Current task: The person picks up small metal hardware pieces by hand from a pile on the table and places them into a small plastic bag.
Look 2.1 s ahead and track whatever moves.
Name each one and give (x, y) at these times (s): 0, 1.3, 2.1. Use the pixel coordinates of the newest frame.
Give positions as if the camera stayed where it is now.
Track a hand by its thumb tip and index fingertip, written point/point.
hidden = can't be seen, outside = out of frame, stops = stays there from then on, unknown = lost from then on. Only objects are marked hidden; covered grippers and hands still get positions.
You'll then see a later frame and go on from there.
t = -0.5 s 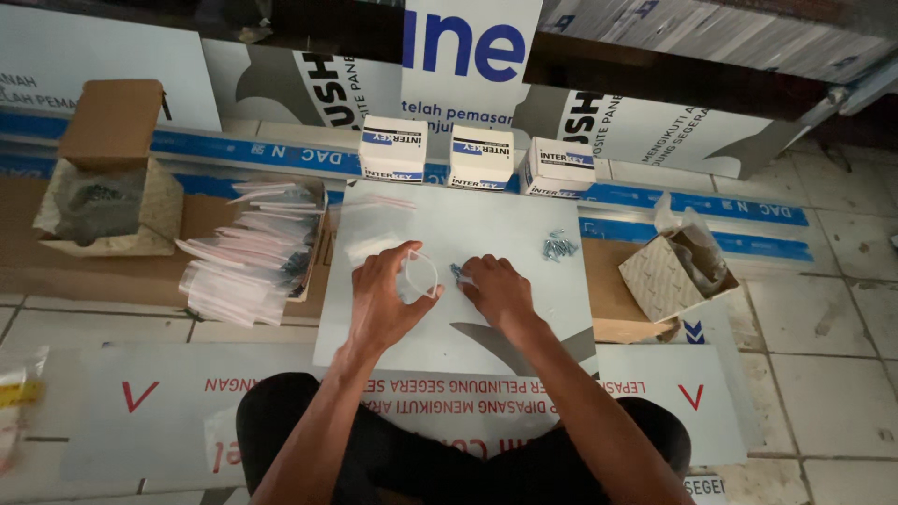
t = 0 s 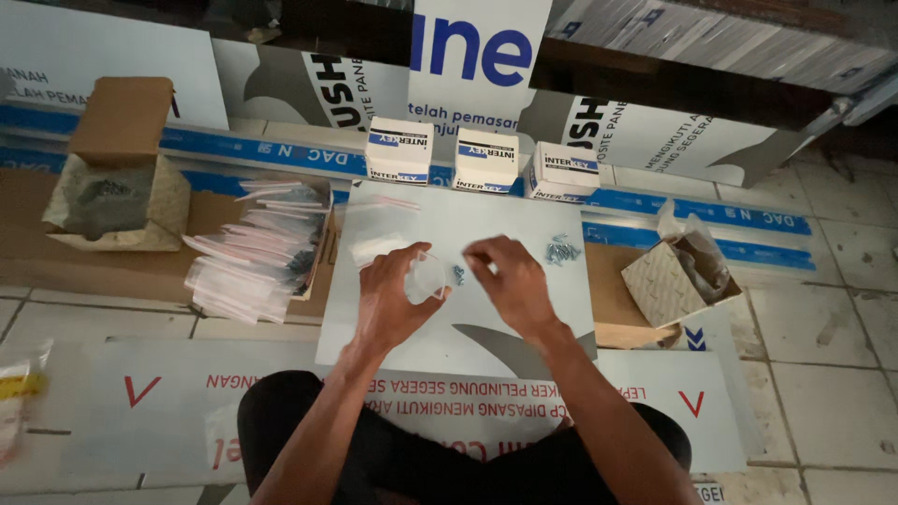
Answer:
pinch of small metal hardware pieces: (467, 257) (441, 255) hidden
right hand: (468, 256)/(467, 251) (448, 256)/(445, 249) (485, 280)/(487, 281)

